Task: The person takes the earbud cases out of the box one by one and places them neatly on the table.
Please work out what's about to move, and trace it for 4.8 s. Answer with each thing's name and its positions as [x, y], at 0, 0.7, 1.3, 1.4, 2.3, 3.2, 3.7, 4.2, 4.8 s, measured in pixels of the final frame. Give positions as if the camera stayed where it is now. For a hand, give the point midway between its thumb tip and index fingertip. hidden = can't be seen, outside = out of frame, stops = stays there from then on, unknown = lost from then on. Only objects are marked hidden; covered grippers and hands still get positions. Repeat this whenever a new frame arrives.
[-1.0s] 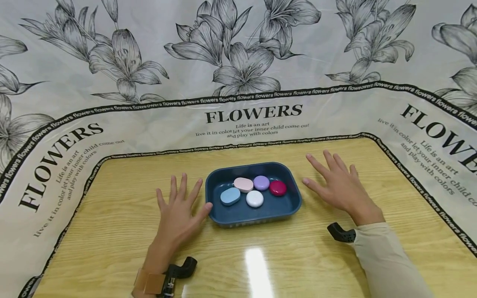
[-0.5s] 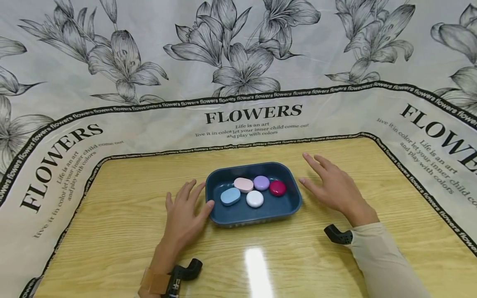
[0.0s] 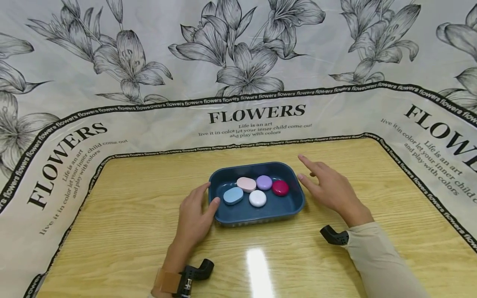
right hand: [306, 165] [294, 166] [285, 164] [282, 164] [262, 173] [243, 184] [239, 188] [237, 192] [235, 195]

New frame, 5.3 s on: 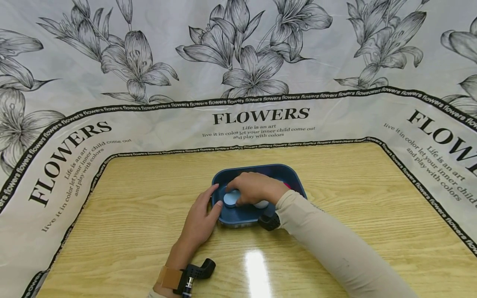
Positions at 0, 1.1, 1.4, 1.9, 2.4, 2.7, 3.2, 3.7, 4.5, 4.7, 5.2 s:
light blue oval earbud case: [233, 198] [235, 194] [236, 192] [240, 186] [249, 184] [255, 183] [263, 181] [276, 180] [298, 175] [304, 173] [316, 172]
right hand: [237, 198] [240, 193] [240, 191] [246, 185] [254, 183] [261, 181] [269, 180] [283, 180] [305, 174] [311, 172] [325, 170]

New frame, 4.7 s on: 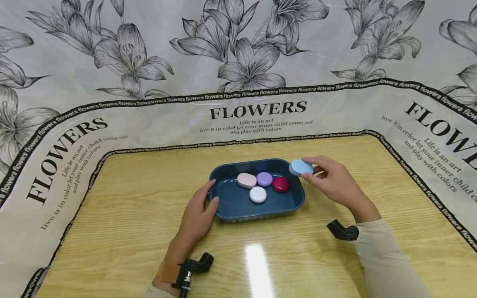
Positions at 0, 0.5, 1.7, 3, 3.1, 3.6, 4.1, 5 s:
light blue oval earbud case: [301, 168] [313, 166] [316, 174] stops
right hand: [308, 167] [322, 165] [324, 171] [325, 172] [325, 172] [328, 170] [332, 165] [319, 165]

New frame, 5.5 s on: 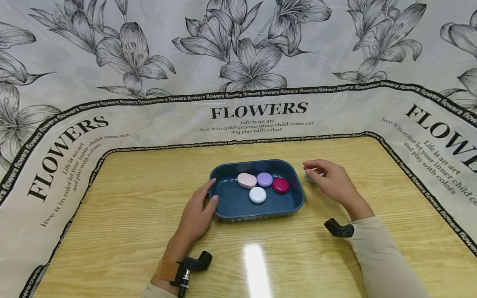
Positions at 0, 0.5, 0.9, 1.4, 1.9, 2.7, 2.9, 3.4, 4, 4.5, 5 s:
right hand: [311, 167] [303, 165] [296, 163] [288, 163] [279, 164] [260, 167] [257, 168] [251, 173] [246, 179] stops

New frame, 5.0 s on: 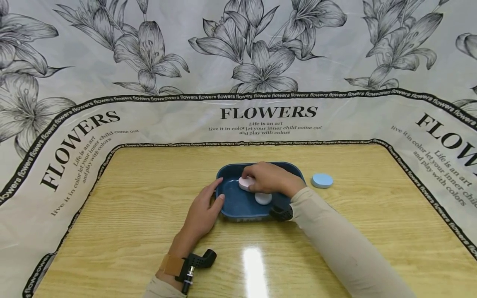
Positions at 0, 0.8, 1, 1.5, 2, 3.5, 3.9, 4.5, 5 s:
pale pink oval earbud case: [247, 183] [253, 172] [255, 172] [259, 174] [268, 174] [309, 176] [325, 171] [344, 172] [350, 172]
right hand: [252, 182] [259, 172] [262, 171] [267, 174] [276, 174] [319, 173] [335, 168] [352, 168] [358, 168]

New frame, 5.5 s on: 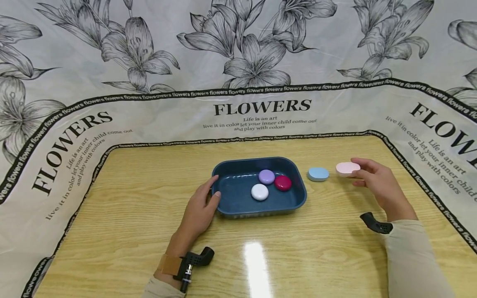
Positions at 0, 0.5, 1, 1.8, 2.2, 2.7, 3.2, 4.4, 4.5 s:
right hand: [356, 164] [354, 167] [353, 167] [356, 168] [363, 164] [356, 160] [338, 161] [292, 156] [290, 157]

